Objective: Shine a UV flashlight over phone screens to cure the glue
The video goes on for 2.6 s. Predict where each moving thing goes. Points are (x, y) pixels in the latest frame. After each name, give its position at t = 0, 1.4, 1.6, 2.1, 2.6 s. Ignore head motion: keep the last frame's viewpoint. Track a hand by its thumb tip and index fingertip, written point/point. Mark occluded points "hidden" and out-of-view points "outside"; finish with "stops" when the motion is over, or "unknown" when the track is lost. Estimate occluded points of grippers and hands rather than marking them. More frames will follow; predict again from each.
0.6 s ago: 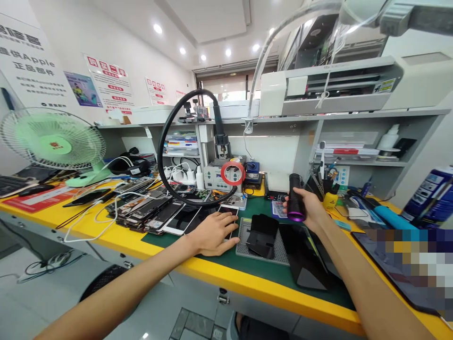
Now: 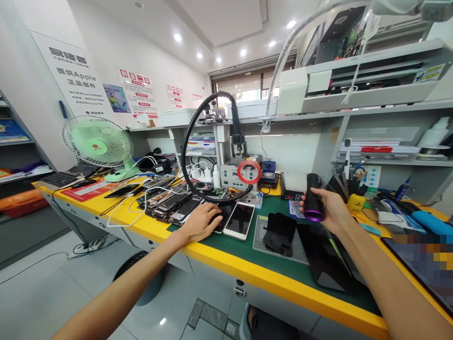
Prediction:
black UV flashlight: (314, 197) (341, 184) (360, 177) (374, 180) hidden
left hand: (220, 218)/(222, 213) (292, 225)/(286, 207) (313, 244)/(304, 216) (331, 262)/(324, 222) (376, 290)/(352, 233)
right hand: (309, 185)/(301, 189) (330, 181)/(335, 180) (342, 179)/(351, 178) (359, 180)/(367, 180) unknown

